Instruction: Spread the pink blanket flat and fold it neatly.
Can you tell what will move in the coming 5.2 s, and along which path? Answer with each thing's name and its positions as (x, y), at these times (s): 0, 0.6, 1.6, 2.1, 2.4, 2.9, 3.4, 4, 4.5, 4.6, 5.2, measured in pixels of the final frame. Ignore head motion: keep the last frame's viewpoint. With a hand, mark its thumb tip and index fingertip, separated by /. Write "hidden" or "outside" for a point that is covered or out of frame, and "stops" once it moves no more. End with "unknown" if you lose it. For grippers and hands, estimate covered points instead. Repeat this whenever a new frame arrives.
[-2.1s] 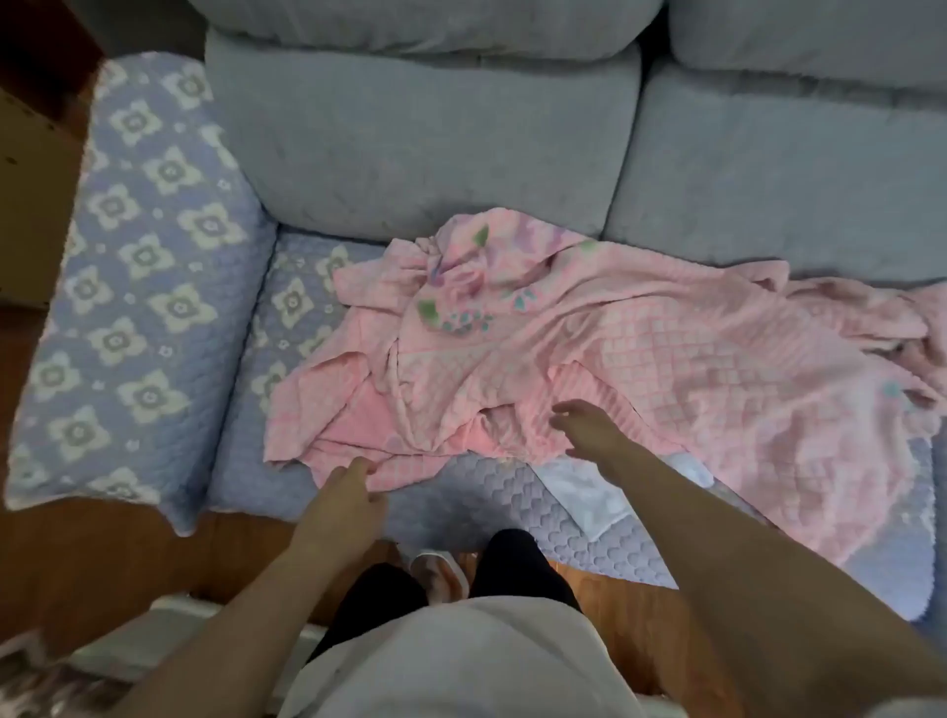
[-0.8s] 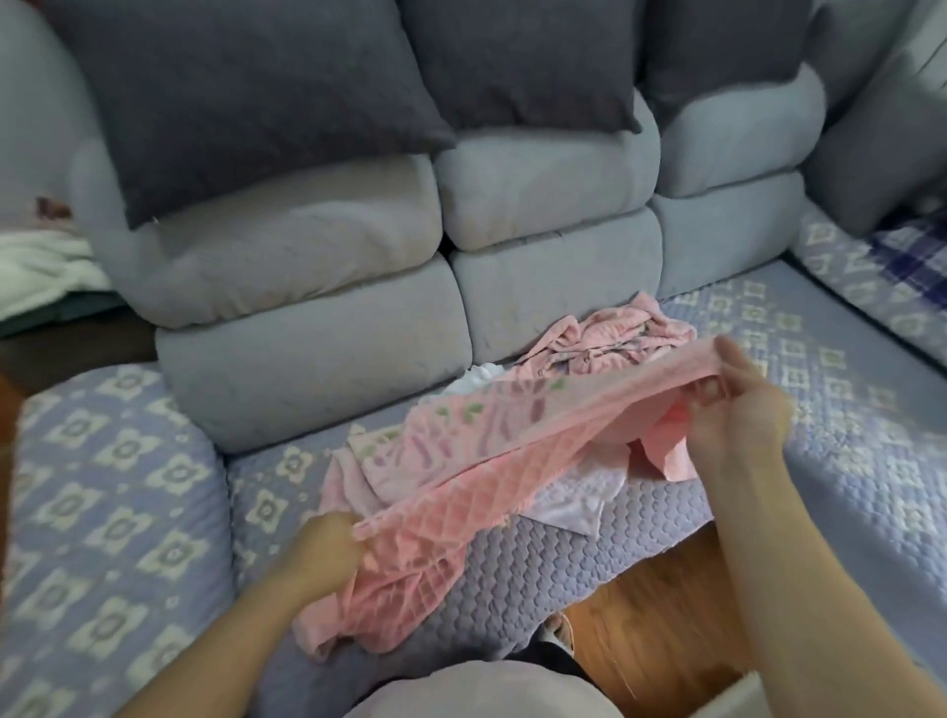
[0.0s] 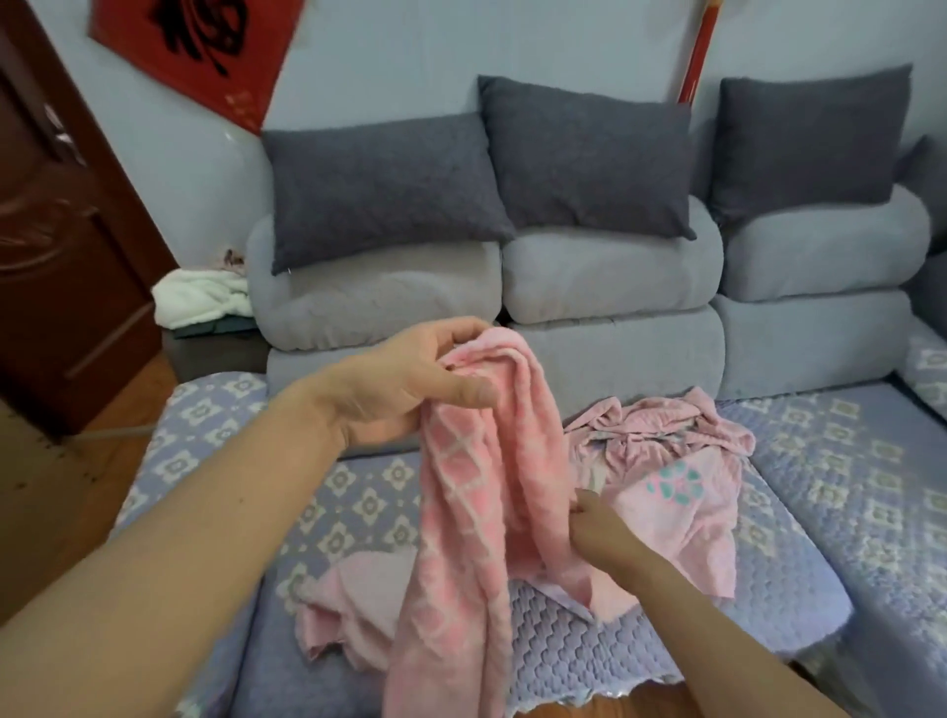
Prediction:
pink floral blanket: (503, 511) (562, 484) (516, 543) (483, 499) (457, 463) (529, 568) (446, 509) (457, 483) (473, 502) (473, 497) (478, 509)
left hand: (500, 407)/(513, 368) (425, 477)/(386, 466) (343, 546)/(347, 537) unknown
right hand: (547, 519)/(533, 511) (664, 326)/(646, 321) (600, 502)/(586, 492) unknown

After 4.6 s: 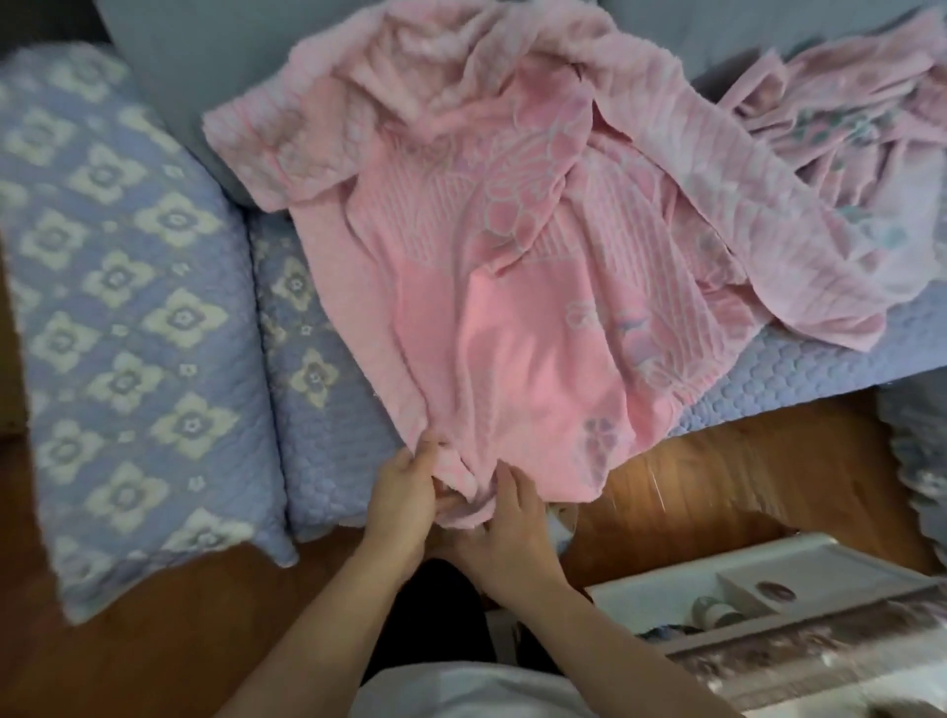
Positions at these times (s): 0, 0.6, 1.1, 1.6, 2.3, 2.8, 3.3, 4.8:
pink floral blanket: (547, 244) (563, 264) (544, 308) (488, 287) (500, 260) (500, 260) (546, 274) (782, 171)
left hand: (432, 430)/(454, 452) (261, 408)/(306, 423) (238, 382)/(255, 408) (71, 406)/(61, 409) (595, 455)/(596, 463) (798, 304)/(793, 312) (881, 315)/(894, 323) outside
right hand: (453, 524)/(495, 465) (635, 559)/(675, 497) outside (389, 641)/(364, 655) outside/(936, 577) outside (871, 335)/(874, 331) outside

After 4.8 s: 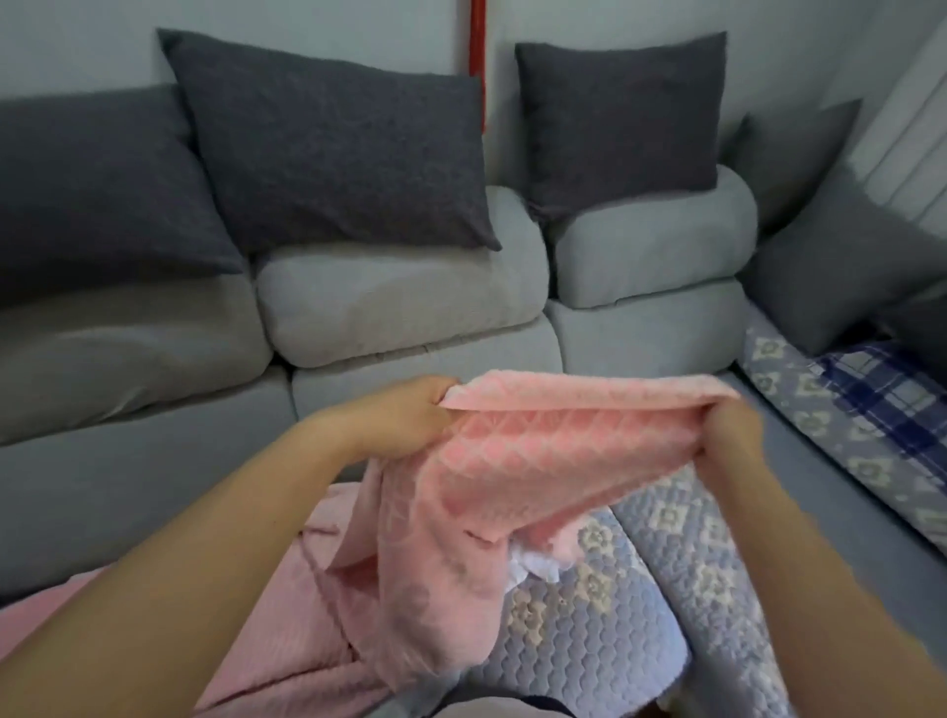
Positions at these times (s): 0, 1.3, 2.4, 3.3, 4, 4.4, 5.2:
pink floral blanket: (436, 540) (436, 501) (435, 536) (497, 526) (497, 535) (518, 582) (515, 612)
left hand: (483, 410)/(471, 421) (594, 375)/(568, 355) (721, 420)/(657, 389) (837, 337)/(864, 315) (930, 487)/(925, 470) outside/(770, 643) outside
right hand: (705, 400)/(691, 390) (746, 326)/(734, 337) (732, 352)/(730, 364) (808, 162)/(793, 174) (931, 522)/(904, 529) outside outside

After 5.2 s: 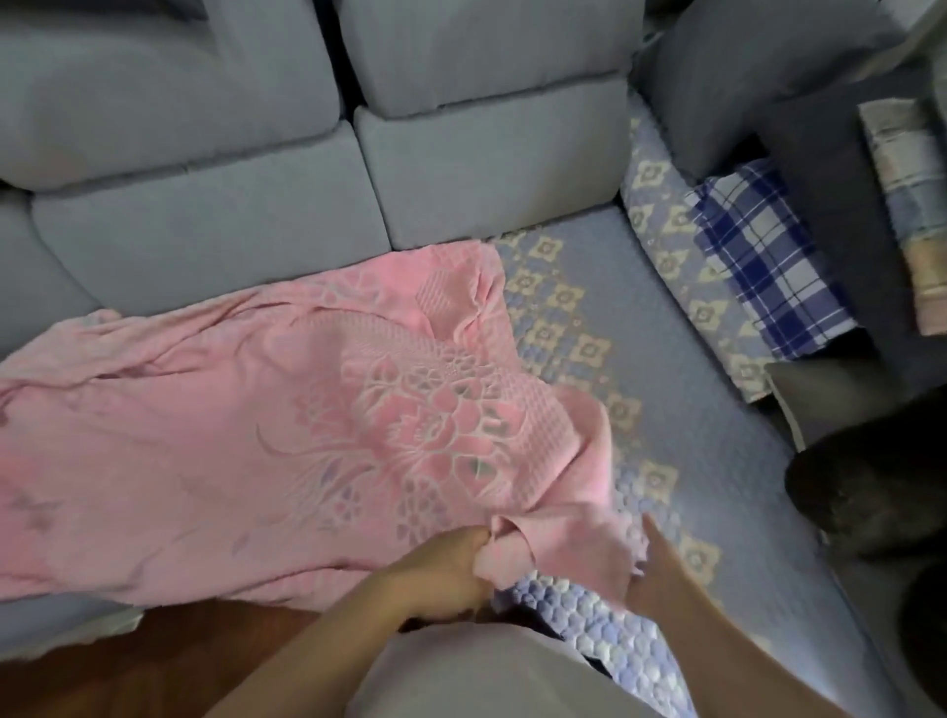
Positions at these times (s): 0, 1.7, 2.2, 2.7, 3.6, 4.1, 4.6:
pink floral blanket: (274, 437) (351, 453) (237, 465) (326, 436) (351, 469) (392, 467) (380, 472)
left hand: (496, 594)/(503, 565) (511, 585)/(498, 606) (431, 519)/(410, 514) (472, 626)/(462, 624) (520, 671)/(521, 657) (561, 716)/outside (490, 665)/(493, 655)
right hand: (628, 495)/(595, 547) (681, 538)/(691, 546) unknown

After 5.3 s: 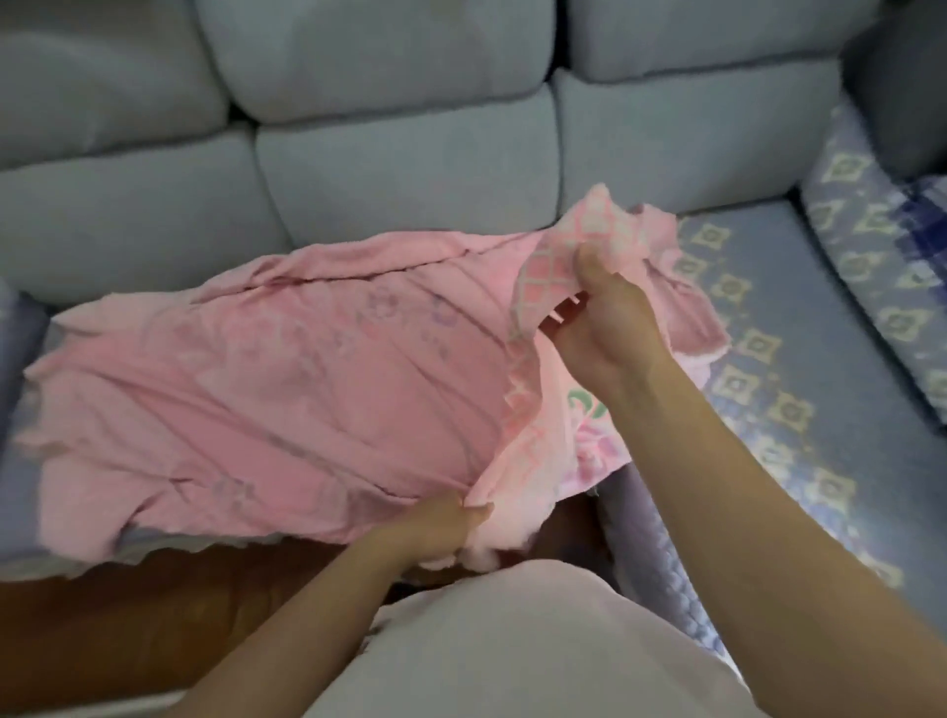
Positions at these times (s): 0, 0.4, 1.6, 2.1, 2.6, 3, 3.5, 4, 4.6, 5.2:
pink floral blanket: (377, 385) (213, 359) (128, 383) (76, 386) (80, 418) outside outside outside outside outside
left hand: (493, 503)/(481, 529) (301, 462)/(315, 474) (50, 535)/(64, 542) outside outside outside outside outside outside outside
right hand: (575, 252)/(549, 253) (264, 216)/(262, 223) (145, 412)/(172, 431) unknown

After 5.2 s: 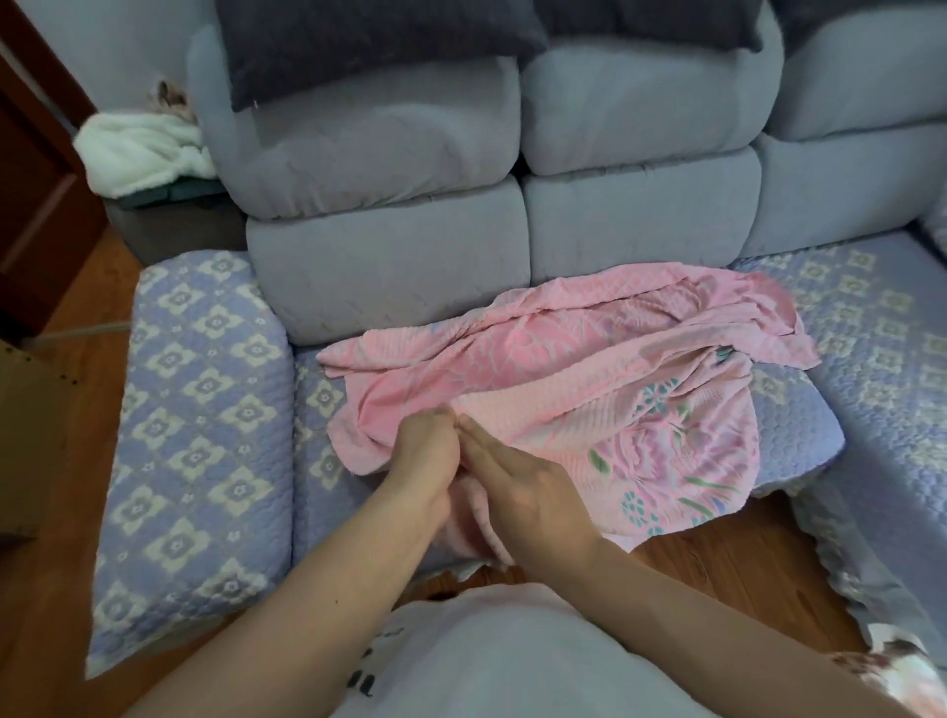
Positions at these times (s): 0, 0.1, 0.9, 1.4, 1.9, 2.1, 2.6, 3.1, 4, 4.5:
pink floral blanket: (570, 392) (590, 377) (691, 293) (743, 263) (724, 259) (695, 255) (726, 254) (692, 328) (803, 283) (811, 323)
left hand: (446, 408)/(468, 422) (469, 342)/(487, 370) outside outside outside outside outside outside outside outside
right hand: (480, 465)/(459, 424) (524, 412)/(515, 380) (823, 294)/(813, 280) outside (902, 125)/(887, 133) (884, 223)/(874, 236) outside (838, 243)/(848, 235) (888, 209)/(866, 208) (760, 400)/(812, 411)

